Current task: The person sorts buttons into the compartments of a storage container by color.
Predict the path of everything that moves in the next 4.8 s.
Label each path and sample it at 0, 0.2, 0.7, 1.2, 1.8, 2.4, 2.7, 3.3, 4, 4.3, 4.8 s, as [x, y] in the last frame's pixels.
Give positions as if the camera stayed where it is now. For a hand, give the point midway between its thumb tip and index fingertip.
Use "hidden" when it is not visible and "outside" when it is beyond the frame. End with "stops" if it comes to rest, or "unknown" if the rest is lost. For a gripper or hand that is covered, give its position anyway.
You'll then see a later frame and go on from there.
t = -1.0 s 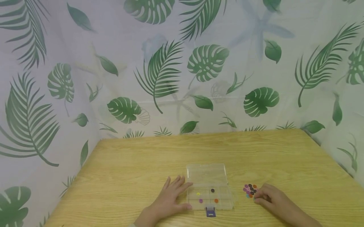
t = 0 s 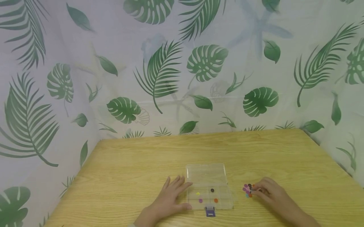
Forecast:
light blue button: [251, 190] [248, 190] [239, 188] [228, 187] [226, 188] [226, 193] stops
right hand: [251, 186] [248, 185] [240, 183] [229, 182] [227, 182] [238, 181] [246, 182] [249, 187] [249, 189] [249, 188] [248, 185]

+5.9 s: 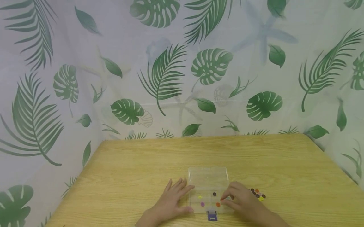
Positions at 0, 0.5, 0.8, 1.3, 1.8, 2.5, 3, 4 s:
orange button: [222, 201] [220, 202] [220, 208] stops
light blue button: [250, 200] [250, 200] [250, 200] [250, 200] [250, 200] [249, 199] [249, 199] [244, 192]
right hand: [224, 194] [222, 195] [225, 194] [237, 192] [247, 188] [249, 194] [249, 194] [244, 187]

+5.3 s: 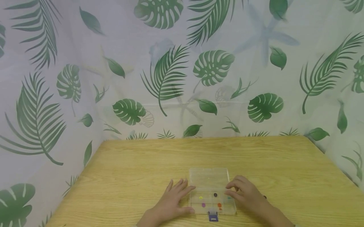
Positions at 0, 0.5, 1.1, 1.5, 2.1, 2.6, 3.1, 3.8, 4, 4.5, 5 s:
light blue button: [226, 190] [225, 201] stops
purple button: hidden hidden [252, 197] [251, 197] [250, 197] [250, 195] [247, 190] [226, 190] [218, 193] [208, 197] [209, 207]
right hand: [227, 185] [237, 183] [250, 185] [250, 189] [250, 192] [250, 189] [248, 185] [229, 185] [222, 186] [212, 190] [217, 189]

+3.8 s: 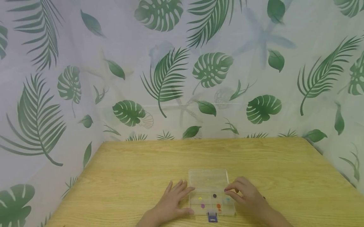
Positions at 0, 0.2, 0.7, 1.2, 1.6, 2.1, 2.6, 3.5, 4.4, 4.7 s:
purple button: [225, 191] [218, 193] [207, 197] [208, 207] stops
right hand: [228, 186] [221, 187] [211, 190] [217, 190] [232, 189] [245, 187] [246, 191] [246, 190] [242, 188] [242, 188]

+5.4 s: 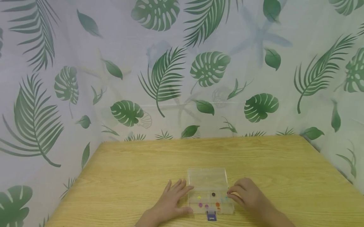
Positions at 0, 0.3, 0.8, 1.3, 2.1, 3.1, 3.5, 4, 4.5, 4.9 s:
purple button: [228, 193] [220, 195] [206, 199] [202, 207] stops
right hand: [230, 187] [222, 188] [209, 191] [208, 192] [224, 189] [252, 188] [255, 192] stops

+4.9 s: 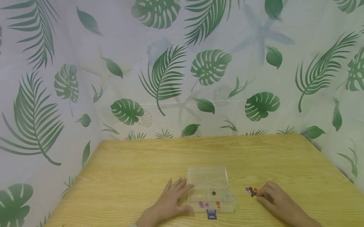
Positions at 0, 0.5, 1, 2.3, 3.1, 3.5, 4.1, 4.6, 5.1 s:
yellow button: [255, 197] [252, 199] [252, 198] [249, 198] [232, 193] [223, 193] [209, 191] [203, 194] [203, 194]
right hand: [256, 191] [254, 194] [253, 194] [248, 191] [234, 186] [225, 186] [212, 184] [210, 183] [222, 182]

